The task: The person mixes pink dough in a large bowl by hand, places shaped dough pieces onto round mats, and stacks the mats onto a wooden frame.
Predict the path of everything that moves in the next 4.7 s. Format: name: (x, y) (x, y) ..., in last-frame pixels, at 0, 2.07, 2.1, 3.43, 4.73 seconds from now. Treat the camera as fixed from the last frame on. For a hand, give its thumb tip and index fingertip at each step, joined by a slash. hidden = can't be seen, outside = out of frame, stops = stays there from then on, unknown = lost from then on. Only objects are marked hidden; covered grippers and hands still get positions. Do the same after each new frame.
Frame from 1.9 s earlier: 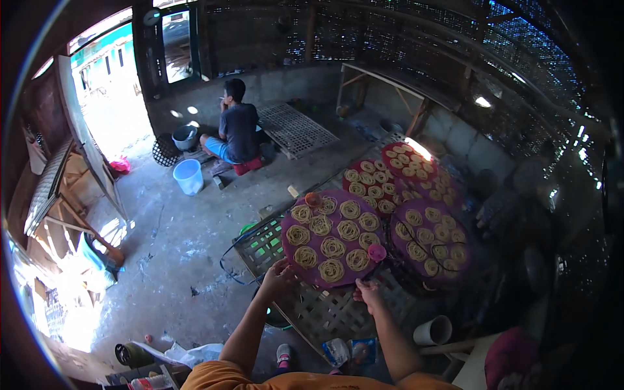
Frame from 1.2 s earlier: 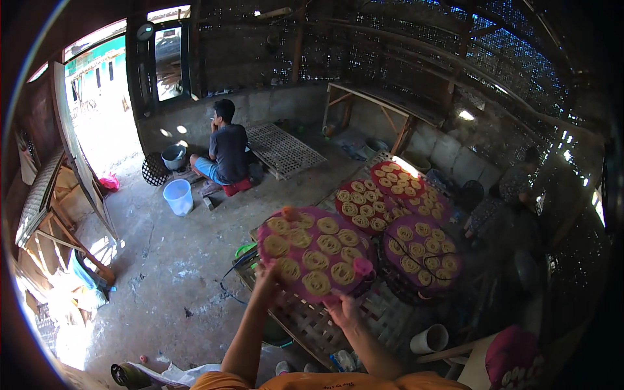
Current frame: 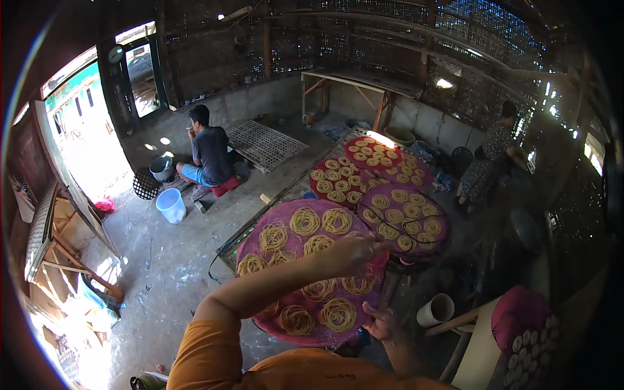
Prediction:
purple mat with yellow dough coils: (307, 271) (374, 154) (373, 159) (354, 171) (354, 171)
black round lattice tray: (317, 278) (357, 191) (348, 212) (357, 321) (351, 315)
small pink cup: (378, 255) (261, 212) (258, 225) (348, 310) (344, 306)
small orange cup: hidden (269, 240) (269, 240) (269, 240) (282, 286)
left hand: (379, 269)/(385, 243) (246, 185)/(262, 186) (241, 201)/(258, 202) (353, 299)/(358, 280) (297, 301)/(289, 278)
right hand: (366, 306)/(361, 292) (412, 181)/(401, 184) (408, 188)/(397, 194) (407, 305)/(417, 299) (316, 201)/(318, 189)

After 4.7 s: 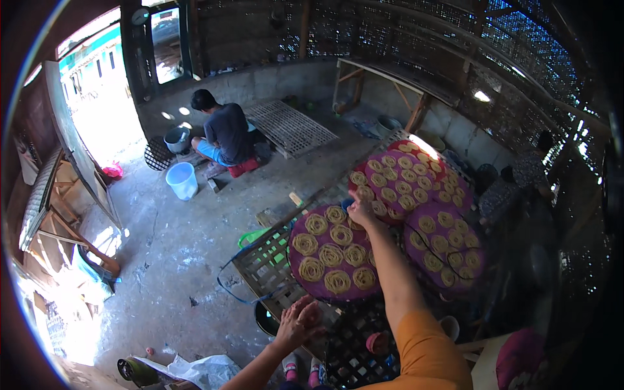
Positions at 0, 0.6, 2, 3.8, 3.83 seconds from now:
purple mat with yellow dough coils: (337, 252) (340, 251) (370, 200) (484, 208) (484, 208)
black lattice tray with string handles: hidden hidden (345, 258) (383, 186) (369, 182)
small blue cup: (348, 205) (306, 318) (275, 351) stops
left hand: (321, 328)/(315, 304) (292, 236)/(287, 230) (311, 139)/(320, 140) (284, 99)/(282, 90) (270, 99)/(269, 91)
right hand: (347, 207)/(351, 193) (303, 329)/(292, 312) (447, 199)/(442, 202) (431, 366)/(424, 360) (430, 361)/(422, 355)

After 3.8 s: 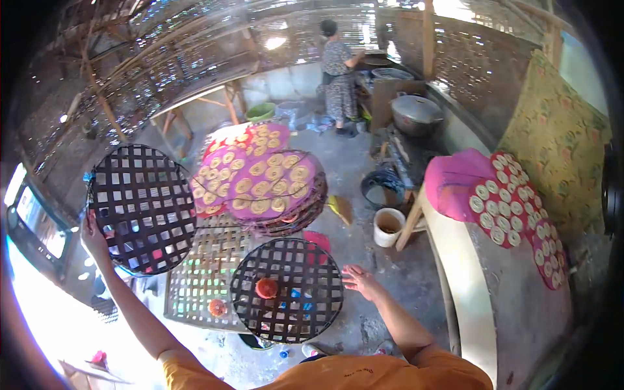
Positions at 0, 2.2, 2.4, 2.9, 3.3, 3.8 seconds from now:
black lattice tray with string handles: (142, 209) (518, 314) stops
red mat with white dough coils: (498, 212) (498, 212) (492, 218) (492, 228) (509, 207) (523, 311)
left hand: (92, 211)/(91, 206) (472, 191)/(472, 185) (463, 190)/(462, 185) (472, 193)/(469, 193) (494, 175)/(493, 175) (522, 260)/(520, 259)
right hand: (351, 268)/(346, 268) (532, 318)/(536, 316) (525, 266)/(524, 266) (518, 253)/(516, 260) (531, 230)/(530, 236) (540, 344)/(539, 344)

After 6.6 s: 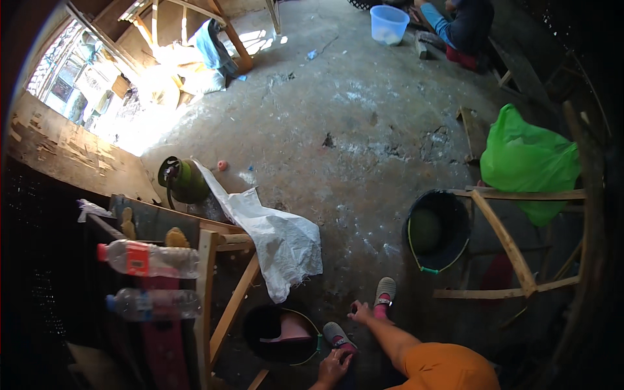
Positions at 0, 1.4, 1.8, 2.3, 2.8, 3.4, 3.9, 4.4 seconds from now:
left hand: (350, 355)/(347, 349) (587, 239)/(596, 211) unknown
right hand: (348, 315)/(355, 303) (570, 323)/(570, 320) unknown

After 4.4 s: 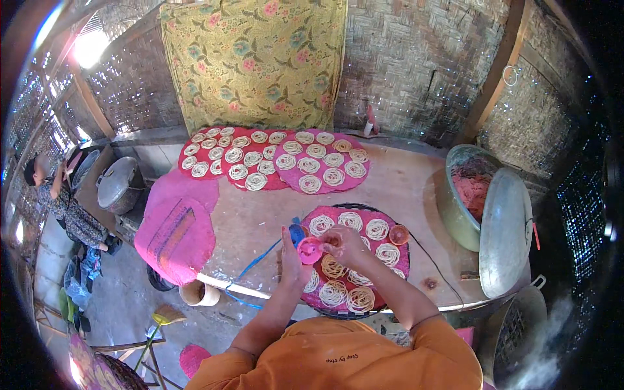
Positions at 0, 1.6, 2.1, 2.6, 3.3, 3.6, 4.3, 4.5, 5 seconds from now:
small pink cup: (310, 250) (327, 236) (336, 205) stops
small orange cup: hidden hidden hidden (291, 257) (326, 282) (341, 358) hidden hidden hidden
small orange cup: hidden hidden hidden (291, 257) (326, 282) (341, 358) hidden hidden hidden
small blue cup: (296, 235) (293, 248) (297, 255) (343, 309) stops
pink water dipper: hidden hidden hidden hidden (378, 386) (378, 386) (366, 383) (369, 383) outside
left hand: (279, 229)/(304, 228) (282, 242)/(292, 239) (277, 246)/(309, 250) (303, 260)/(300, 252) (327, 296)/(340, 264) (335, 365)/(353, 359) (345, 343)/(349, 341) (347, 342)/(352, 340) (337, 340)/(344, 338)
right hand: (321, 247)/(321, 237) (330, 232)/(325, 228) (336, 203)/(334, 194) (346, 301)/(347, 296) (368, 331)/(374, 325) (355, 374)/(357, 372) (363, 386)/(361, 389) (360, 386)/(358, 388) outside

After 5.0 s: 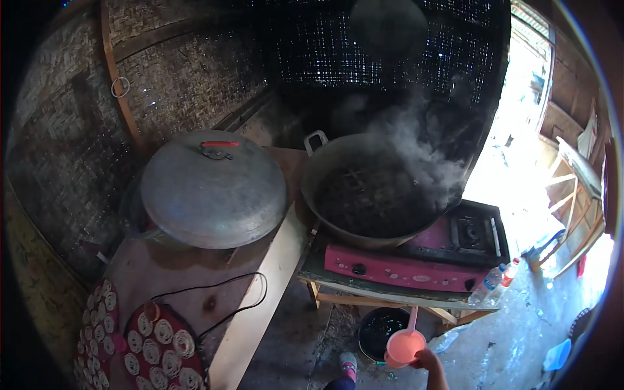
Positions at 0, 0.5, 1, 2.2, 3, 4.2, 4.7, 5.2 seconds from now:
small orange cup: hidden outside outside (292, 369) outside hidden hidden hidden
small orange cup: hidden outside outside (292, 369) (164, 369) hidden hidden hidden
pink water dipper: (406, 346) (469, 222) (396, 158) (485, 233) hidden hidden hidden hidden
left hand: outside outside/(273, 389) outside/(258, 389) (300, 373)/(292, 359) outside unknown
right hand: (414, 354)/(411, 356) (493, 229)/(489, 207) (412, 174)/(406, 148) (479, 245)/(489, 245) (154, 371)/(152, 364) unknown

